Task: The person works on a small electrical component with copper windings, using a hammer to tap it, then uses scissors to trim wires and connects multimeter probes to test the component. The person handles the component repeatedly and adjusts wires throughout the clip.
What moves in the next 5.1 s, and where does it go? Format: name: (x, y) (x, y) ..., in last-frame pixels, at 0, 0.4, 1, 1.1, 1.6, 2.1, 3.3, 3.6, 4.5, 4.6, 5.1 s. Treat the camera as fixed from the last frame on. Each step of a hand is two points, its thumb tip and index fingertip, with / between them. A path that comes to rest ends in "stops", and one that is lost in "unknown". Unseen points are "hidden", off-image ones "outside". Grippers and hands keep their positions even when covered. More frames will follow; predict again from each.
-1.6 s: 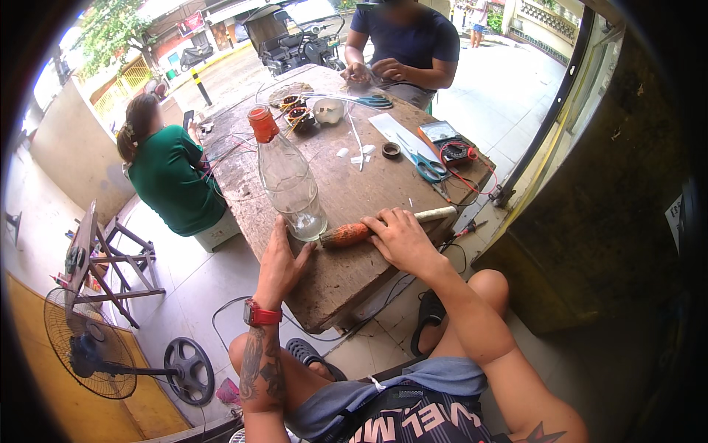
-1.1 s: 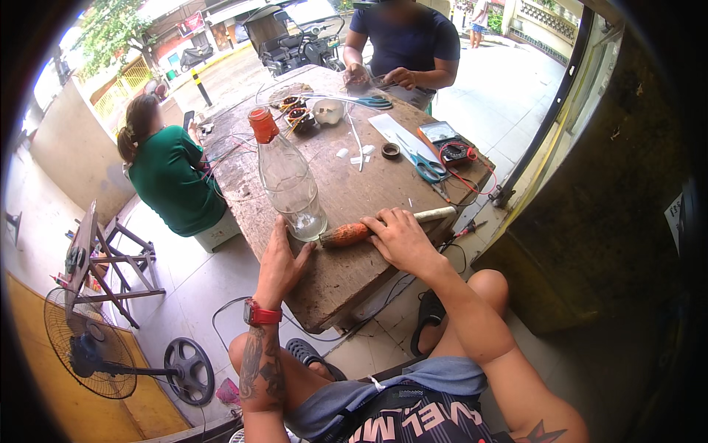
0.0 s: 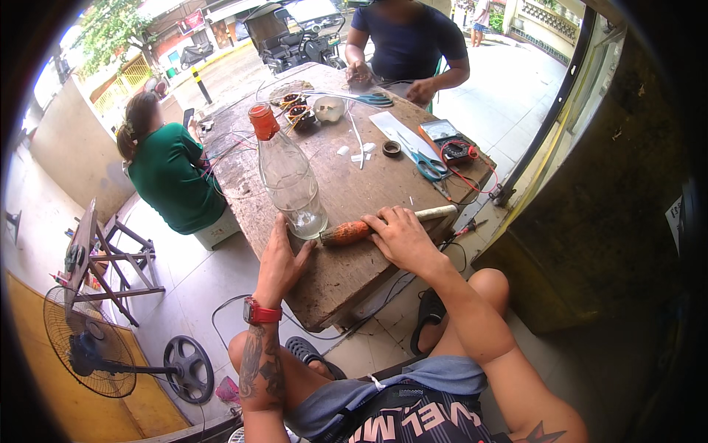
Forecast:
hammer tool with orange head and white handle: (376, 226) (376, 226) (376, 226) (375, 225) (378, 224) (378, 224) (399, 204) (453, 217) (391, 177) (409, 187) (418, 189)
right hand: (373, 237)/(366, 218) (374, 236)/(367, 218) (374, 237)/(367, 217) (375, 237)/(367, 217) (376, 236)/(370, 216) (377, 236)/(370, 216) (397, 216)/(396, 191) (454, 230)/(437, 193) (379, 203)/(382, 208) (382, 202)/(388, 221) (383, 196)/(395, 222)

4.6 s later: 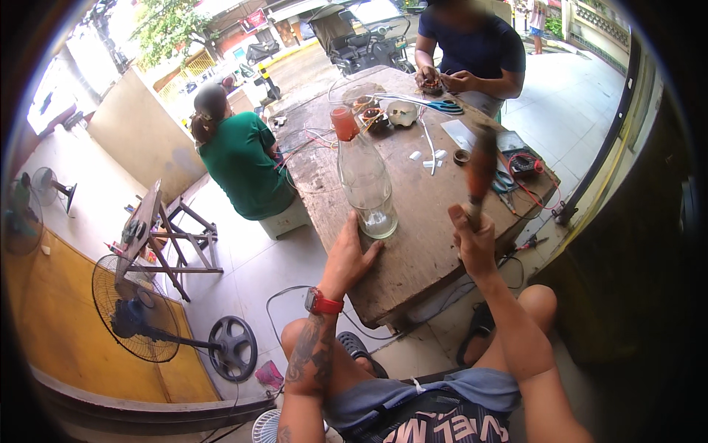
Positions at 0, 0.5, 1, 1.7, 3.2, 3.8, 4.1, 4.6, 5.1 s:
hammer tool with orange head and white handle: (477, 197) (485, 199) (459, 181) (442, 208) (487, 206) (473, 243) (479, 237) (468, 245) (464, 249)
right hand: (451, 209)/(454, 228) (452, 203)/(461, 230) (437, 212)/(447, 229) (439, 219)/(429, 222) (460, 226)/(467, 213) (442, 226)/(448, 208) (446, 222)/(451, 226) (443, 227)/(447, 210) (443, 233)/(443, 216)

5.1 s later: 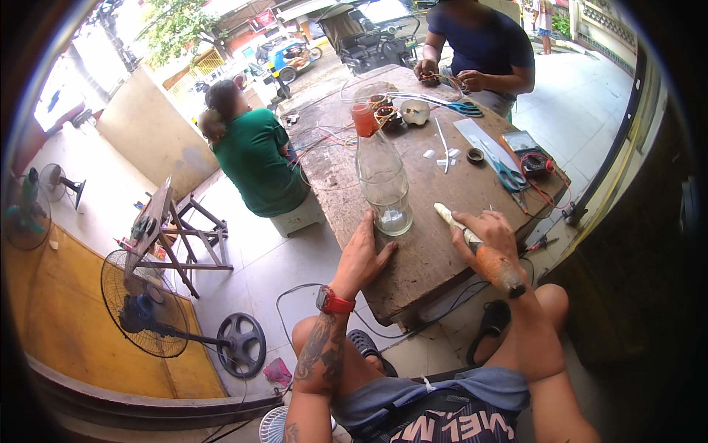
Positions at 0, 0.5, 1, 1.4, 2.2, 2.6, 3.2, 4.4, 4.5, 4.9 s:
hammer tool with orange head and white handle: (478, 247) (472, 252) (457, 251) (455, 251) stops
right hand: (457, 230)/(457, 214) (445, 238)/(455, 220) (435, 239)/(438, 212) stops

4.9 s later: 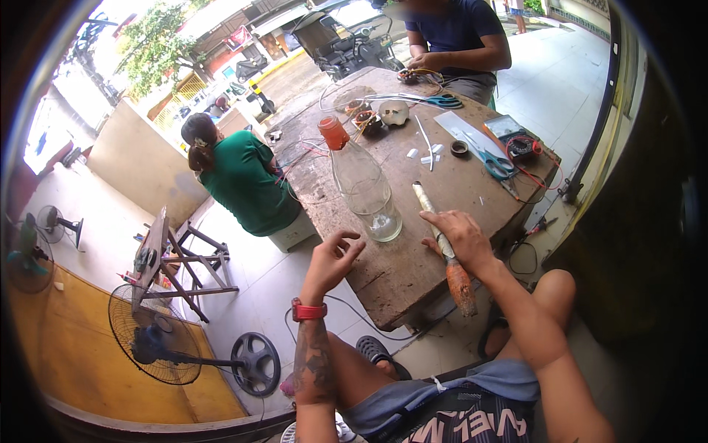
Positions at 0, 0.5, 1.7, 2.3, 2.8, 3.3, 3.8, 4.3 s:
left hand: (359, 245)/(356, 241) (373, 255)/(363, 243) stops

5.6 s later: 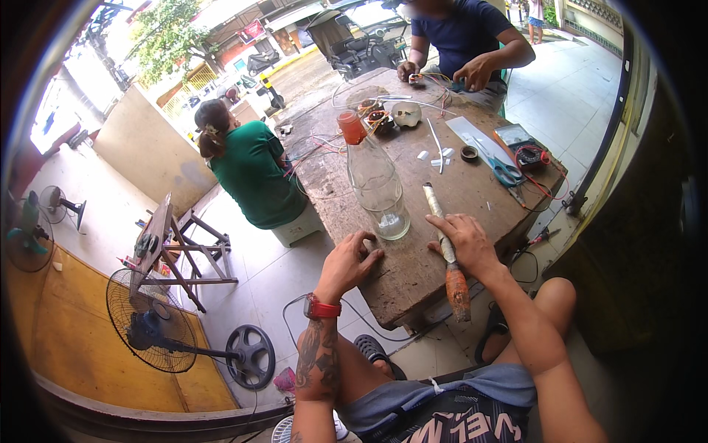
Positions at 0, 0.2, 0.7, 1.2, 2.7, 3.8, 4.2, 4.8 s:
hammer tool with orange head and white handle: (448, 253) (448, 252) (446, 252) (447, 253) (506, 158) (467, 161) stops
motor stator with copper windings and wires: (416, 80) (416, 80) (416, 80) (416, 80) (416, 80) (416, 80) (415, 141) (346, 308)
left hand: (380, 253)/(370, 239) (380, 253)/(369, 239) (380, 254)/(370, 240) (379, 254)/(370, 241) (380, 254)/(370, 239) (377, 258)/(371, 245) (377, 263)/(371, 251) (435, 275)/(405, 209)
right hand: (433, 246)/(431, 215) (433, 245)/(431, 216) (430, 246)/(429, 216) (430, 246)/(429, 216) (500, 187)/(509, 174) (460, 169)/(457, 148) (432, 153)/(415, 133) (445, 267)/(424, 207)

